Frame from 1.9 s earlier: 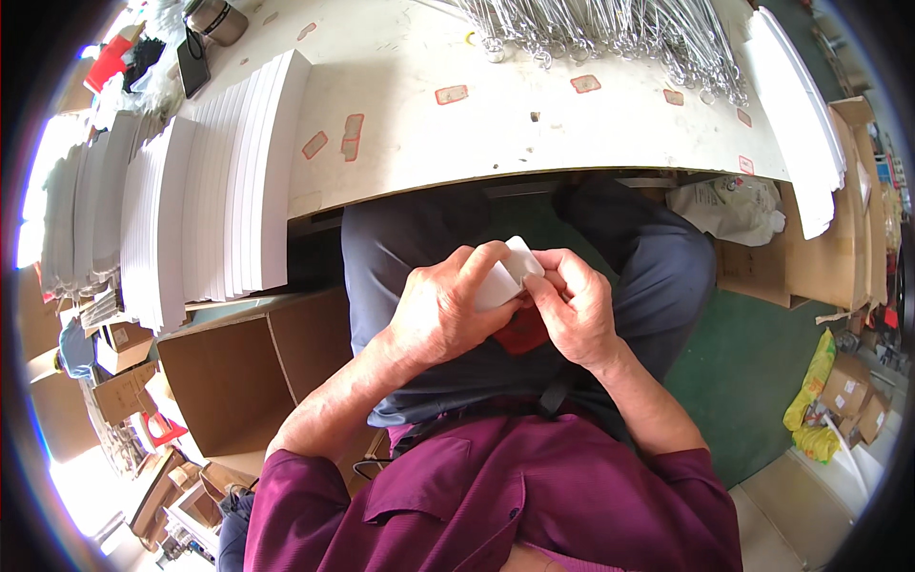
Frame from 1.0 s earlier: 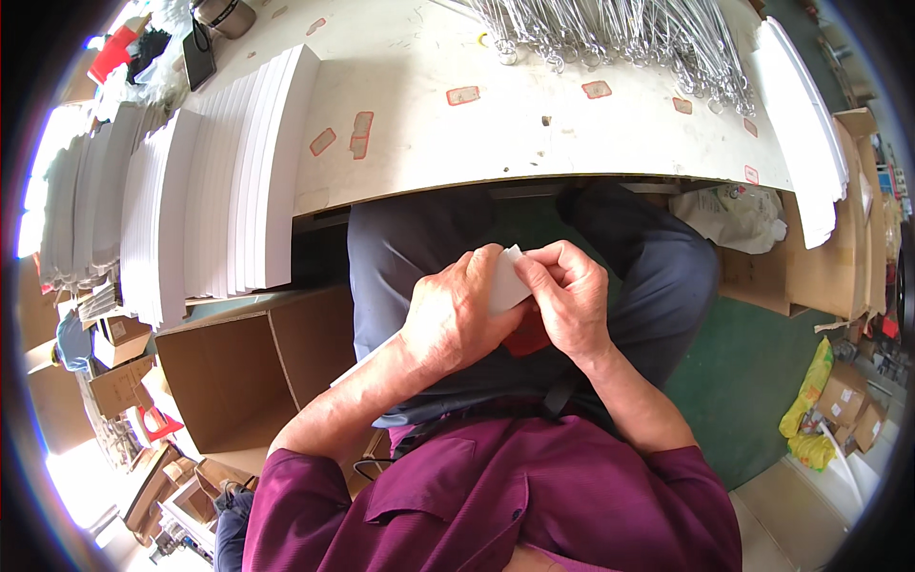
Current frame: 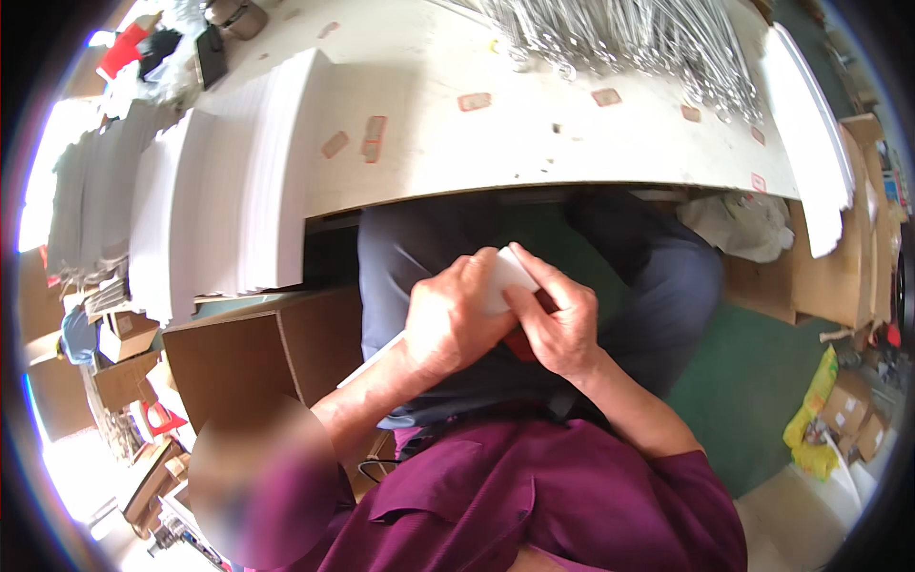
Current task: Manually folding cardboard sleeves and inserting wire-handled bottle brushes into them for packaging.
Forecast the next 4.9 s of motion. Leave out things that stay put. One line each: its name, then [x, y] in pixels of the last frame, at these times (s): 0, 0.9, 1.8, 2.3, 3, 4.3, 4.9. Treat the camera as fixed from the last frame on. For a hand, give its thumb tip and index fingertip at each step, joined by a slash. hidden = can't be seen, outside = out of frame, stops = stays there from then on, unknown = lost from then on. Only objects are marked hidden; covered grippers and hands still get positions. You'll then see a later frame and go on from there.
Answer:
long white cardboard sleeve: [496, 286] [182, 191] [192, 193] stops
long white cardboard sleeve: hidden hidden [802, 146] [796, 143] [548, 161] [510, 171] [513, 169]
left hand: [513, 296]/[498, 253] [200, 183]/[188, 182] [447, 141]/[445, 112] [441, 141]/[437, 113] [581, 219]/[599, 151] [568, 200]/[598, 150] [569, 205]/[599, 158]
right hand: [508, 291]/[513, 246] [584, 153]/[582, 150] [803, 220]/[824, 206] [806, 211]/[831, 203] [642, 229]/[655, 176] [654, 206]/[641, 199] [674, 197]/[644, 202]

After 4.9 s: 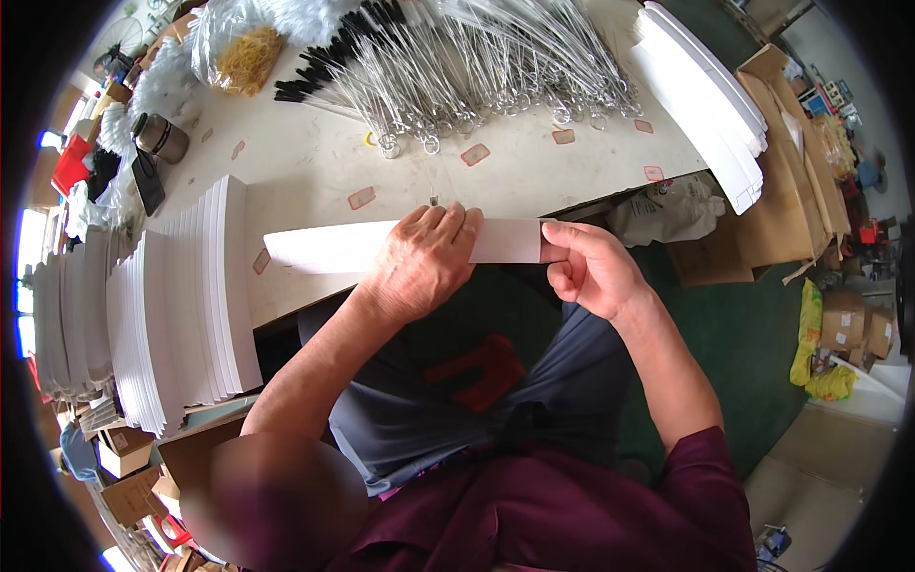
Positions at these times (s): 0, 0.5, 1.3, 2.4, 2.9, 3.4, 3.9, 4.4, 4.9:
long white cardboard sleeve: [406, 245] [393, 248] [400, 206] [425, 225] [423, 263] [411, 317] [414, 344] [419, 363] [417, 376]
left hand: [461, 263]/[473, 212] [472, 256]/[474, 205] [427, 227]/[414, 176] [431, 274]/[397, 202] [435, 291]/[417, 240] [448, 333]/[415, 299] [457, 346]/[434, 286] [458, 345]/[446, 292] [463, 344]/[437, 291]
right hand: [549, 223]/[527, 237] [498, 252]/[494, 195] [495, 205]/[480, 159] [508, 233]/[519, 166] [533, 232]/[515, 205] [499, 288]/[501, 247] [471, 310]/[466, 308] [460, 329]/[459, 323] [461, 321]/[457, 301]

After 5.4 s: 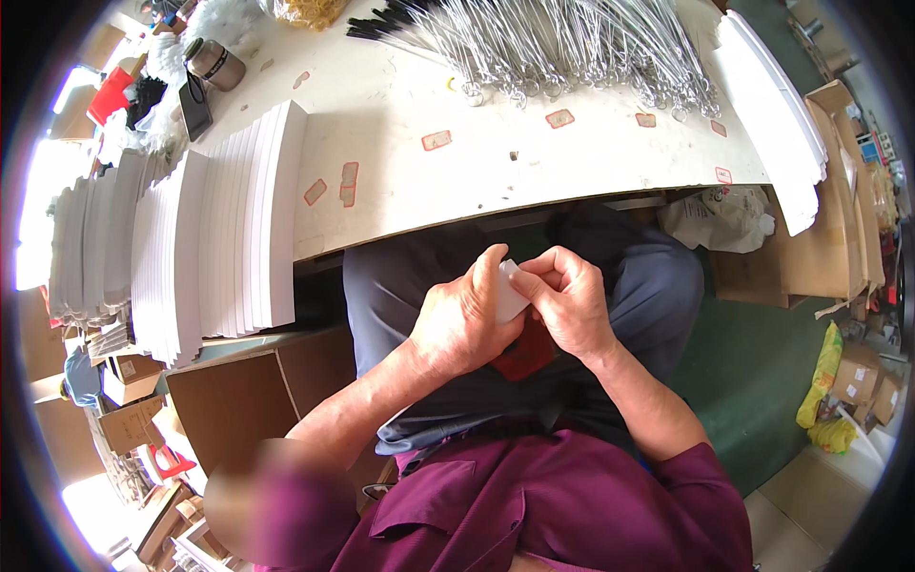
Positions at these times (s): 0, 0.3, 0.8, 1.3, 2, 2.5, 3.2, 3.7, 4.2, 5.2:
long white cardboard sleeve: [465, 336] [447, 323] [446, 324] [442, 323] [425, 191] [395, 150] stops
bunch of black-bristled wire brushes: hidden hidden hidden hidden hidden hidden [404, 53] [398, 55] [401, 2] outside
left hand: [519, 308]/[501, 250] [511, 311]/[495, 270] [512, 312]/[496, 261] [506, 304]/[494, 258] [463, 219]/[487, 172] [415, 156]/[438, 124] [454, 101]/[452, 87] [439, 102]/[439, 99] [445, 68]/[435, 69] [403, 62]/[372, 56]
right hand: [515, 274]/[520, 276] [527, 262]/[529, 277] [527, 272]/[527, 280] [503, 298]/[511, 259] [571, 232]/[573, 204] [525, 201]/[527, 195] [548, 150]/[548, 149] [547, 149]/[547, 147] [468, 99]/[461, 70] [573, 73]/[476, 101]

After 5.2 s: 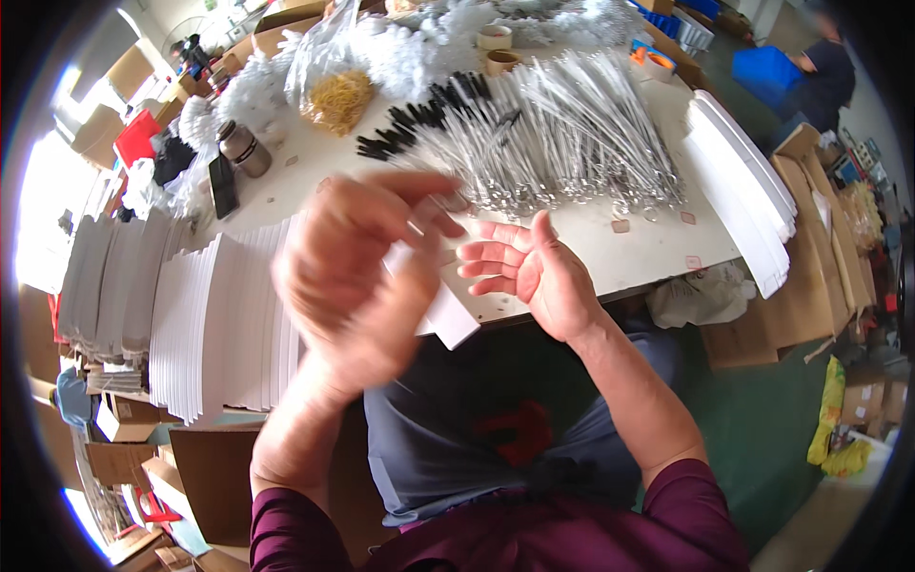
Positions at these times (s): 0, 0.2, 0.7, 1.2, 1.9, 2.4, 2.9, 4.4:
bunch of black-bristled wire brushes: [465, 183] [582, 242] [643, 214] [639, 221] [633, 201] [613, 142] [622, 140] [555, 318]
bunch of white-bristled wire brushes: hidden hidden hidden [555, 140] [568, 126] [556, 111] [544, 140] [547, 321]
left hand: [430, 234]/[412, 233] [544, 340]/[544, 339] [582, 313]/[577, 308] [564, 188]/[559, 180] [576, 181]/[570, 179] [553, 157]/[549, 157] [440, 57]/[445, 71] [471, 228]/[464, 232]
right hand: [552, 208]/[476, 227] [607, 220]/[547, 218] [646, 215]/[619, 216] [637, 228]/[621, 223] [629, 202]/[612, 208] [607, 139]/[593, 144] [616, 145]/[603, 149] [563, 332]/[543, 344]

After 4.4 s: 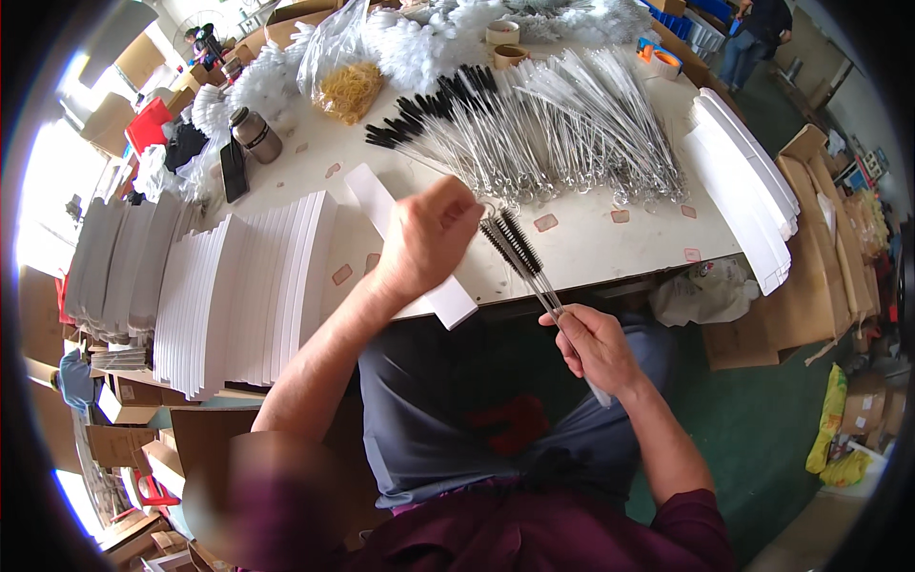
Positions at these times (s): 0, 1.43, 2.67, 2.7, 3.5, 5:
long white cardboard sleeve: [403, 243] [429, 217] [373, 259] [374, 262] [365, 280] [432, 363]
bunch of black-bristled wire brushes: [553, 302] [607, 316] [545, 352] [544, 353] [538, 361] [610, 358]
bunch of white-bristled wire brushes: [546, 305] [602, 316] [542, 355] [540, 355] [534, 363] [613, 364]
left hand: [472, 209]/[466, 213] [429, 237]/[426, 221] [353, 221]/[378, 221] [352, 223]/[376, 223] [339, 249]/[363, 247] [503, 418]/[507, 355]
right hand: [562, 315]/[542, 327] [613, 329]/[593, 341] [562, 372]/[560, 358] [561, 372]/[560, 358] [555, 375]/[554, 360] [539, 383]/[548, 357]

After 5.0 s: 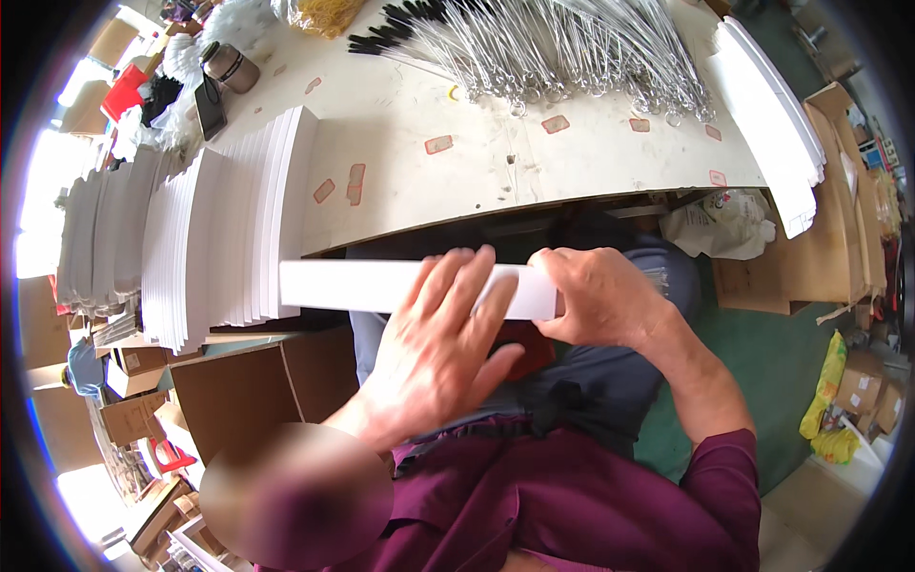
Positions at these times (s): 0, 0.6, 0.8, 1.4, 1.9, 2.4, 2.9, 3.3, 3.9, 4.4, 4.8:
long white cardboard sleeve: [422, 286] [420, 310] [439, 340] [437, 350] [419, 347] [414, 351] [412, 353] [417, 357] [428, 352] stops
bunch of black-bristled wire brushes: [626, 282] [579, 290] [564, 302] [532, 301] [524, 307] [515, 304] [512, 306] hidden hidden hidden hidden
bunch of white-bristled wire brushes: [629, 289] [579, 298] [566, 310] [534, 309] [526, 312] [518, 310] [515, 312] hidden hidden hidden hidden
left hand: [504, 349]/[507, 274] [502, 307]/[493, 265] [535, 337]/[511, 278] [532, 337]/[497, 291] [502, 333]/[477, 283] [487, 332]/[473, 283] [485, 334]/[470, 286] [504, 336]/[477, 287] [503, 329]/[489, 278] [503, 333]/[487, 284] [501, 333]/[486, 287]
right hand: [544, 307]/[555, 276] [603, 232]/[608, 241] [572, 231]/[576, 242] [535, 254]/[521, 264] [537, 289]/[539, 281] [537, 285]/[528, 285] [524, 296]/[523, 290] [508, 310]/[518, 284] [517, 311]/[510, 306] [507, 306]/[502, 304] [503, 297]/[508, 304]

